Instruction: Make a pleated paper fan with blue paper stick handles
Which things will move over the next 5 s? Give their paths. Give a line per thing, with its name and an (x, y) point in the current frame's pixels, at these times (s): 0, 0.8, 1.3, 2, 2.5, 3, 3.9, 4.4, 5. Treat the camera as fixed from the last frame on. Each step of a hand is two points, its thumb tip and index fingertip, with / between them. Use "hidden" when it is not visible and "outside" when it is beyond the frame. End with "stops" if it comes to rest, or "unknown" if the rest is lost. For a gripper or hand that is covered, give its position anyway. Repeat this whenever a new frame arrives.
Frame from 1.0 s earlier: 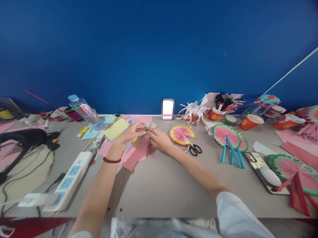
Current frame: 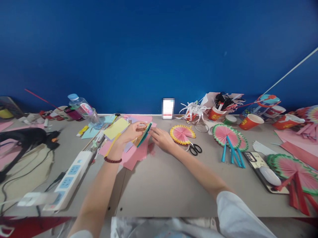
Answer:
blue paper sheet: (144, 137) (144, 141) (143, 141) (140, 149) (142, 147) (145, 149) (170, 146) (169, 153) (169, 171)
plastic packet of colored paper: (141, 134) (143, 131) (146, 130) (149, 131) (134, 129) (132, 130) (128, 132) stops
left hand: (146, 133)/(148, 125) (145, 136)/(151, 130) (146, 136)/(149, 136) (146, 139)/(149, 141) (138, 134)/(140, 135) unknown
right hand: (153, 136)/(148, 133) (152, 137)/(152, 140) (149, 139)/(149, 141) (147, 146)/(147, 149) (144, 156)/(146, 159) (152, 155)/(153, 157) (182, 141)/(184, 141) (180, 150)/(176, 146) (175, 153)/(173, 147)

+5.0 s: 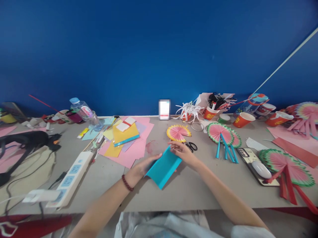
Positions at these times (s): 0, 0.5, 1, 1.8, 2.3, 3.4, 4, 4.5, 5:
blue paper sheet: (164, 167) (160, 156) (162, 159) (158, 148) (159, 150) stops
left hand: (164, 153)/(174, 158) (167, 153)/(162, 144) (167, 152)/(165, 148) (163, 136)/(164, 134) (164, 138)/(165, 137) (165, 140)/(164, 140) stops
right hand: (171, 150)/(168, 145) (168, 152)/(167, 149) (167, 151)/(168, 152) (167, 135)/(164, 131) (168, 136)/(166, 133) (169, 137)/(167, 134) (170, 137)/(168, 134) (168, 138)/(167, 136) (167, 136)/(166, 132)

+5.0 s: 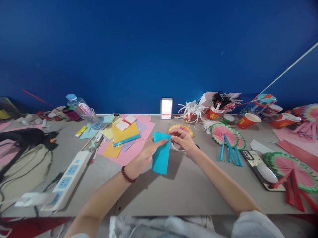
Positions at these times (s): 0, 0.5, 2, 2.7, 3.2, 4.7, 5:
blue paper sheet: (161, 153) (163, 151) (163, 150) (159, 152) (163, 145) (164, 150) (164, 154)
left hand: (168, 140)/(166, 140) (167, 137)/(166, 138) (159, 133)/(159, 138) (156, 132)/(155, 137) (160, 132)/(160, 136) (160, 133)/(160, 136) (167, 139)/(163, 143)
right hand: (171, 137)/(169, 133) (172, 135)/(175, 138) (171, 135)/(173, 138) (168, 138)/(171, 140) (173, 133)/(176, 136) (171, 134)/(173, 136) (168, 138)/(170, 139)

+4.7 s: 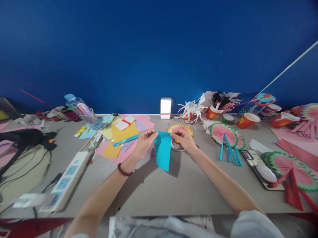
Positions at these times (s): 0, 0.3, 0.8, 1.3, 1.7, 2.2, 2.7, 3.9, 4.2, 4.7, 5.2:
blue paper sheet: (163, 150) (163, 154) (163, 151) (166, 155) (160, 140) (161, 140) (163, 141) (161, 139) (162, 140) (163, 142) (163, 147)
left hand: (159, 133)/(159, 136) (166, 139)/(162, 143) (163, 137)/(161, 141) (164, 140)/(163, 143) (153, 127)/(152, 130) (153, 132)/(154, 129) (153, 134)/(155, 132) (150, 132)/(152, 130) (151, 133)/(153, 131) (154, 137)/(154, 136) (165, 141)/(166, 145)
right hand: (170, 134)/(172, 136) (168, 138)/(169, 139) (164, 143)/(167, 143) (165, 145)/(165, 146) (168, 139)/(167, 136) (172, 135)/(169, 133) (174, 135)/(170, 133) (178, 134)/(174, 133) (178, 133)/(174, 132) (177, 134)/(173, 134) (171, 141)/(164, 141)

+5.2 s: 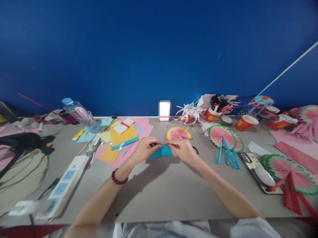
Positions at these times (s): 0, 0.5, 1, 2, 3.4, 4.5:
blue paper sheet: (161, 151) (159, 150) (158, 148) (159, 149) (166, 138) (164, 139)
left hand: (163, 145)/(164, 149) (160, 138)/(160, 139) (157, 136)/(157, 137) (158, 136)/(157, 139) (159, 138)/(159, 132) (157, 137)/(159, 132)
right hand: (169, 145)/(162, 145) (165, 146)/(165, 142) (170, 138)/(169, 140) (173, 137)/(169, 140) (177, 133)/(173, 138) (171, 137)/(166, 144)

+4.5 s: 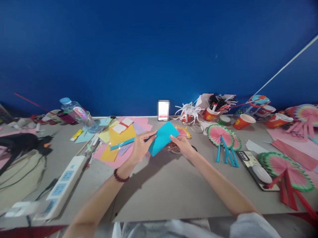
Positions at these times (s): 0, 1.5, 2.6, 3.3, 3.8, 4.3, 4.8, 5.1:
blue paper sheet: (163, 138) (164, 139) (164, 138) (163, 137) (161, 138) (157, 136) (153, 139) (156, 144)
left hand: (156, 136)/(158, 132) (156, 137)/(159, 133) (157, 136)/(158, 132) (156, 136)/(156, 132) (157, 136)/(156, 131) (156, 135)/(155, 134) (153, 135)/(152, 134) (155, 141)/(149, 128)
right hand: (169, 136)/(165, 143) (165, 141)/(162, 145) (162, 144)/(163, 150) (162, 145)/(164, 148) (163, 145)/(164, 149) (162, 146)/(162, 143) (164, 145)/(161, 141) (169, 144)/(167, 136)

